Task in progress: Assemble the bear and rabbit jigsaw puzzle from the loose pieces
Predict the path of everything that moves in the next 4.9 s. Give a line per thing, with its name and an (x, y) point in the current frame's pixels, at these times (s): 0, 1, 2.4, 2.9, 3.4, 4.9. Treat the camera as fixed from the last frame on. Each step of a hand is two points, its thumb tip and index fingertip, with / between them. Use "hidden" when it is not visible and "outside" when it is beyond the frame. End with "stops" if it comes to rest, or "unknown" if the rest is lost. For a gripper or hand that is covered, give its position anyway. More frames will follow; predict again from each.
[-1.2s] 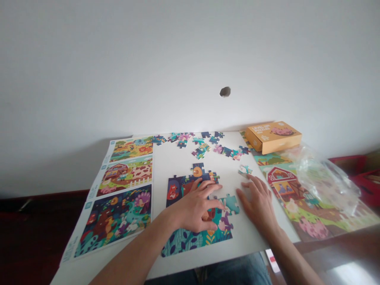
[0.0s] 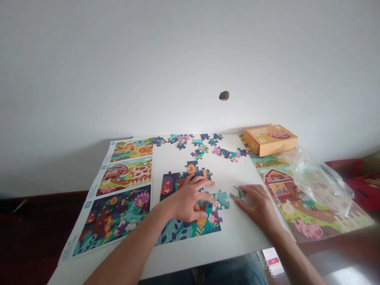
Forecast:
white and teal rabbit puzzle piece: (237, 192) (227, 216) (226, 221) (222, 221) (236, 228) (238, 219)
left hand: (204, 218)/(216, 207) (204, 218)/(215, 207) (206, 217)/(216, 209) (217, 216)/(223, 209) (214, 217)/(224, 209) (212, 218)/(225, 208)
right hand: (238, 199)/(239, 189) (230, 228)/(223, 216) (235, 229)/(229, 222) (229, 233)/(224, 224) (240, 238)/(235, 228) (242, 228)/(240, 225)

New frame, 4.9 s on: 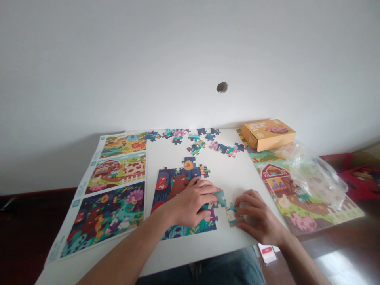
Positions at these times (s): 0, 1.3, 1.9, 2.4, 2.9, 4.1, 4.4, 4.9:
white and teal rabbit puzzle piece: (235, 215) (235, 201) stops
teal and purple puzzle piece: (185, 131) (185, 131) (185, 131) (185, 131) (190, 134) (224, 213) (224, 222) (223, 222)
left hand: (209, 214)/(223, 204) (196, 184)/(199, 169) (198, 186)/(201, 170) (199, 186)/(201, 170) (199, 185)/(201, 170) (197, 181)/(201, 169) stops
right hand: (239, 224)/(238, 221) (217, 154)/(214, 150) (212, 155)/(209, 151) (185, 138)/(182, 133) (185, 141)/(189, 134) (225, 223)/(221, 210) (231, 232)/(222, 223) (231, 230)/(222, 222)

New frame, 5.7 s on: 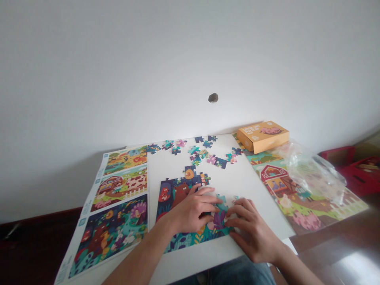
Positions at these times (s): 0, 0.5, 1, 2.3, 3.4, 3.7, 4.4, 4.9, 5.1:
white and teal rabbit puzzle piece: (233, 202) (233, 202) (238, 206) (236, 220) stops
left hand: (213, 218)/(222, 217) (212, 218)/(220, 223) (212, 218)/(220, 221) (210, 218)/(219, 222) (211, 221)/(220, 226) (211, 221)/(220, 226) (210, 222)/(220, 227) (208, 210)/(216, 216) (207, 206)/(214, 211)
right hand: (235, 233)/(226, 229) (241, 223)/(232, 218) (245, 213)/(237, 206) (244, 231)/(238, 221) (246, 228)/(236, 223) (246, 222)/(237, 215) (238, 210)/(233, 210) (202, 167)/(198, 159) (201, 157)/(196, 154)

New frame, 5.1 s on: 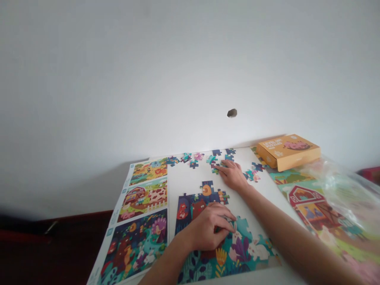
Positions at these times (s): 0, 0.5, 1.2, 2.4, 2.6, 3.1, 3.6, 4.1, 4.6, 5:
green and navy leafy puzzle piece: (216, 169) (217, 168) (218, 168) (217, 172) (219, 172) (260, 213) (259, 210) (253, 193) hidden hidden
left hand: (230, 230)/(238, 236) (220, 209)/(228, 213) (210, 201)/(213, 191) (244, 258)/(252, 249) (243, 256)/(253, 249) (241, 252)/(255, 249) (240, 253)/(254, 249) (240, 255)/(253, 249) (239, 255)/(248, 251) (232, 234)/(242, 239)
right hand: (220, 172)/(214, 168) (221, 173)/(217, 170) (224, 170)/(221, 166) (217, 177)/(214, 167) (217, 174)/(214, 168) (255, 205)/(252, 202) (258, 200)/(255, 200) (259, 195)/(254, 192) (230, 180)/(231, 177) (232, 180)/(233, 177)

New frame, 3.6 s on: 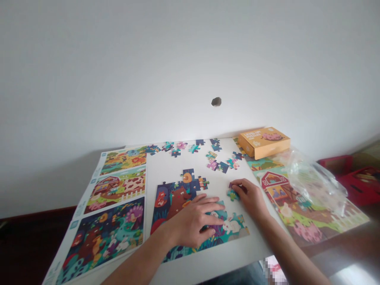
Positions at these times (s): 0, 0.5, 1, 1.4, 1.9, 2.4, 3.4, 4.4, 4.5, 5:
green and navy leafy puzzle piece: (233, 193) (230, 179) hidden hidden hidden hidden hidden hidden hidden hidden
left hand: (214, 232)/(227, 227) (214, 234)/(227, 228) (214, 234)/(222, 230) (209, 216)/(218, 220) (185, 193)/(195, 182) (186, 194)/(195, 183) unknown
right hand: (234, 186)/(232, 186) (237, 181)/(232, 180) (211, 169)/(212, 166) (213, 169)/(214, 166) (214, 169)/(214, 168) (215, 170)/(213, 168) (215, 172)/(206, 169) (218, 170)/(215, 166) (217, 171)/(213, 166) (220, 166)/(221, 159)

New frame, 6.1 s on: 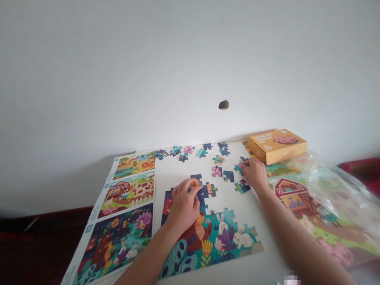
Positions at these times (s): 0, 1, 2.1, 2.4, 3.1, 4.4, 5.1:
dark blue puzzle piece: (245, 162) (210, 191) (208, 200) (208, 203) (208, 203) (208, 205) (206, 202)
left hand: (192, 197)/(202, 187) (204, 194)/(207, 189) (199, 196)/(206, 196) (199, 196)/(205, 196) (202, 199)/(206, 200) (207, 208)/(209, 200) (168, 185)/(163, 178)
right hand: (243, 164)/(244, 164) (213, 192)/(209, 178) (214, 197)/(211, 196) (213, 213)/(208, 198) (212, 215)/(210, 200) (218, 205)/(218, 209) (214, 203)/(213, 206)

